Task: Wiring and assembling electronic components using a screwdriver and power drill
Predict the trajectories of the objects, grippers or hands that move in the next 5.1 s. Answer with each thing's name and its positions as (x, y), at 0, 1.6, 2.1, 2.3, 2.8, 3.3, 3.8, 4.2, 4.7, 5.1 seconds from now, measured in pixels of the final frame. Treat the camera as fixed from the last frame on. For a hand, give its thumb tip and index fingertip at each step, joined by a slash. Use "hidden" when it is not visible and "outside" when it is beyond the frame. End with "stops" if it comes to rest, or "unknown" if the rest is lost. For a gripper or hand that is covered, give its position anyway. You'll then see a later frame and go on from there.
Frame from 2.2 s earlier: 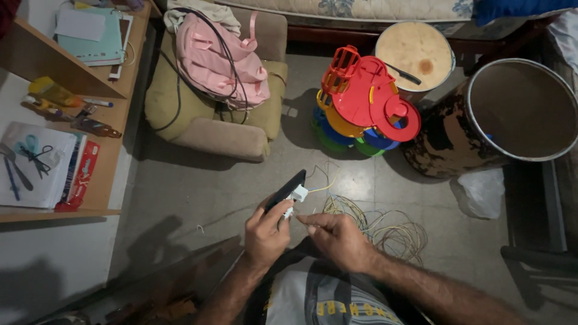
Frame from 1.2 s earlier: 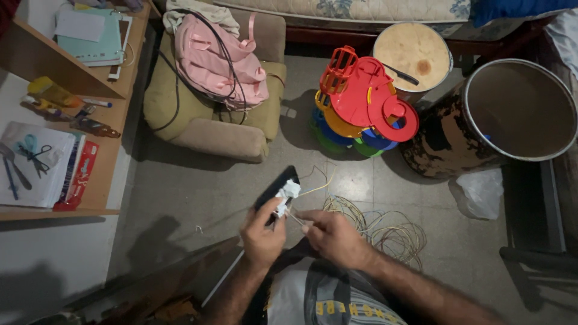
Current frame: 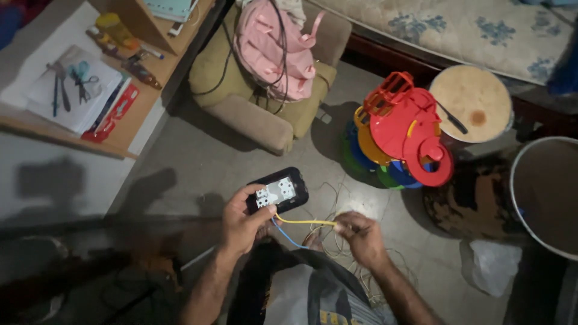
black socket plate with white terminals: (277, 192) hidden hidden hidden (147, 60) (162, 23) outside outside (202, 17) (202, 29)
orange-handled long-nose pliers: hidden outside outside outside outside (222, 82) (232, 59) (237, 59) (238, 63) (248, 70)
short yellow wire: (307, 222) hidden hidden hidden hidden (182, 40) (209, 19) (216, 12) (220, 32) (230, 40)
right hand: (332, 227)/(333, 227) outside outside outside outside (215, 84)/(204, 80) (233, 50)/(213, 47) (247, 50)/(226, 49) (241, 56)/(225, 57) (243, 70)/(236, 64)

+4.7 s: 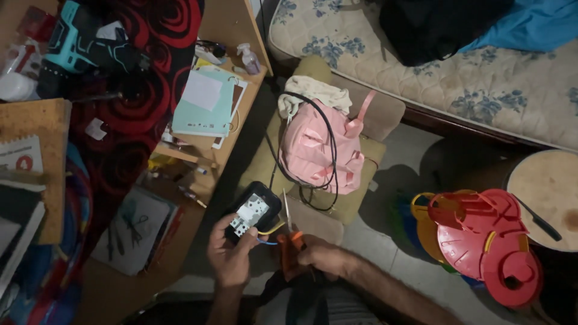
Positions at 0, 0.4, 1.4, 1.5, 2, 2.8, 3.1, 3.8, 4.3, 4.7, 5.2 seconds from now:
black socket plate with white terminals: (252, 213) (252, 221) (264, 241) (268, 235) (274, 231) (255, 247) (256, 249) (252, 254) (256, 258) (253, 273) (255, 284)
orange-handled long-nose pliers: (291, 238) (301, 237) (312, 245) (311, 247) (311, 244) (305, 249) (303, 253) (302, 256) (302, 260) (301, 270) (297, 268)
short yellow wire: (273, 229) (284, 230) (286, 246) (302, 239) (304, 234) hidden hidden hidden hidden hidden hidden
left hand: (252, 229)/(238, 216) (253, 237)/(239, 225) (261, 249)/(246, 235) (282, 252)/(279, 246) (283, 243)/(285, 250) (276, 247)/(282, 245) (280, 252)/(286, 250) (276, 259)/(284, 260) (271, 274)/(278, 276) (267, 294)/(279, 301) (268, 301)/(276, 311)
right hand: (300, 266)/(281, 259) (301, 267)/(291, 252) (297, 267)/(302, 256) (294, 268)/(298, 263) (295, 257)/(296, 253) (301, 263)/(297, 236) (296, 264)/(297, 244) (303, 273)/(293, 252) (305, 273)/(299, 262) (286, 274)/(292, 263) (282, 268)/(278, 260)

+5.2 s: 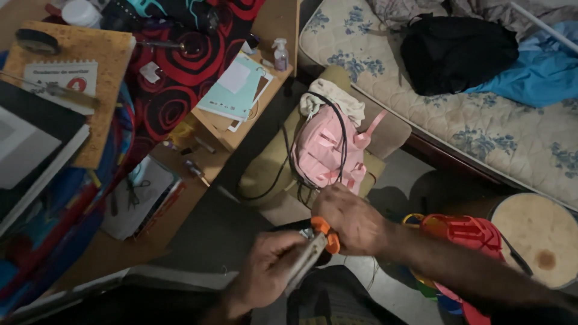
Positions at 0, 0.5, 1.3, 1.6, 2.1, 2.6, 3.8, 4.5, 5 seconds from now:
black socket plate with white terminals: (299, 233) (280, 220) (291, 223) (301, 234) (302, 236) (291, 226) hidden hidden (224, 215)
orange-handled long-nose pliers: (322, 237) (329, 237) (327, 244) (334, 248) (328, 236) (330, 248) (113, 72) (106, 67) (106, 67)
left hand: (313, 247)/(314, 262) (306, 230)/(314, 234) (309, 242)/(321, 242) (322, 255)/(320, 272) (309, 245)/(317, 245) (338, 256)/(314, 268) unknown
right hand: (316, 230)/(314, 221) (325, 272)/(317, 236) (334, 261)/(328, 231) (325, 241)/(323, 226) (364, 229)/(341, 197) (322, 255)/(328, 249) (95, 102)/(93, 60) (189, 5)/(191, 0) (182, 50)/(195, 51)

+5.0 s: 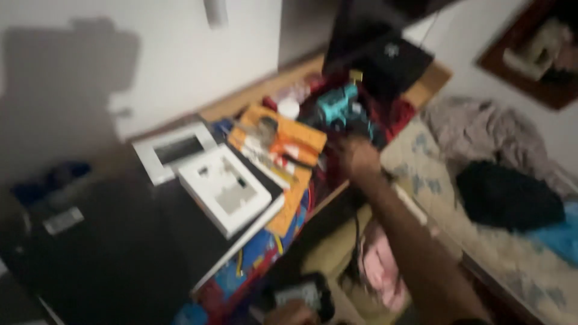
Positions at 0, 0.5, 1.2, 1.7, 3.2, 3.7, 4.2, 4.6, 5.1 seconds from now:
black socket plate with white terminals: (299, 296) (344, 300) outside outside outside outside outside outside outside
clear-handled screwdriver: (340, 151) (392, 304) outside outside outside outside outside outside outside
left hand: (297, 304)/(303, 309) (351, 324)/outside outside outside outside outside outside outside outside
right hand: (335, 147)/(341, 149) (385, 302)/(372, 304) outside outside outside outside outside outside outside

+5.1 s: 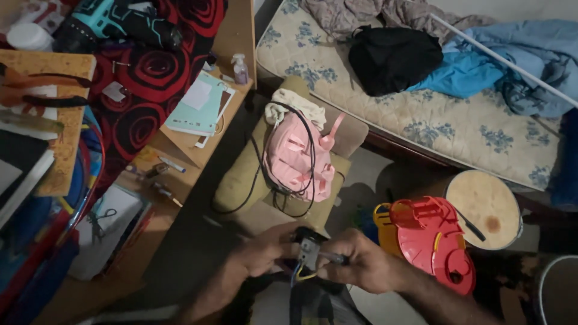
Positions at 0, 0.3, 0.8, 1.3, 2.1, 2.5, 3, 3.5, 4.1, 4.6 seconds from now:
black socket plate with white terminals: (307, 248) (307, 233) (292, 225) (294, 236) (293, 237) (292, 235) (291, 230) (293, 225) (297, 224) (297, 226)
clear-handled screwdriver: (334, 257) (338, 253) (345, 243) (324, 245) (329, 236) (324, 243) (335, 230) (336, 233) (340, 235) (341, 235)
short yellow wire: (304, 276) (313, 269) (306, 253) (303, 258) (304, 254) (302, 255) (304, 251) (309, 249) stops
left hand: (301, 251)/(311, 228) (305, 241)/(294, 221) (291, 232)/(277, 224) (288, 242)/(279, 228) (289, 240)/(283, 232) (287, 239)/(281, 230) (281, 231)/(277, 223) (292, 243)/(287, 220) (295, 244)/(286, 225) (294, 247)/(284, 226)
right hand: (316, 272)/(323, 278) (324, 261)/(331, 269) (321, 242)/(319, 241) (321, 253)/(316, 247) (318, 246)/(319, 235) (321, 249)/(317, 239) (322, 239)/(323, 229) (320, 242)/(319, 236) (322, 241)/(322, 242) (322, 242)/(324, 242)

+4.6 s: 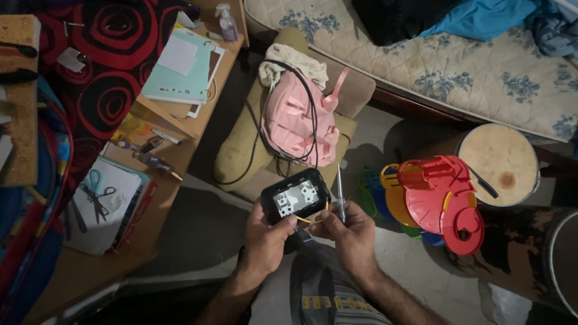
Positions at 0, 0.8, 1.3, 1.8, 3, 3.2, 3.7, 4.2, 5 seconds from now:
black socket plate with white terminals: (296, 197) (292, 206) (291, 206) (291, 207) (298, 241) (295, 239) (296, 239) (294, 239) (302, 239)
clear-handled screwdriver: (342, 205) (334, 212) (334, 214) (333, 214) (332, 244) (342, 243) (333, 263) (321, 260) (322, 261)
short yellow wire: (309, 221) (313, 216) (315, 217) (313, 217) (299, 277) (298, 274) (298, 274) (297, 274) (303, 275)
left hand: (293, 219)/(283, 197) (279, 212)/(281, 197) (280, 214)/(279, 198) (287, 219)/(275, 195) (303, 256)/(297, 226) (303, 257)/(294, 227) (305, 258)/(296, 224) (304, 258)/(295, 224) (310, 260)/(305, 229)
right hand: (322, 213)/(324, 214) (320, 220)/(318, 216) (323, 221)/(322, 223) (319, 222)/(318, 223) (311, 269)/(335, 260) (340, 257)/(339, 250) (347, 274)/(338, 271) (338, 281)/(327, 274) (324, 280)/(322, 265)

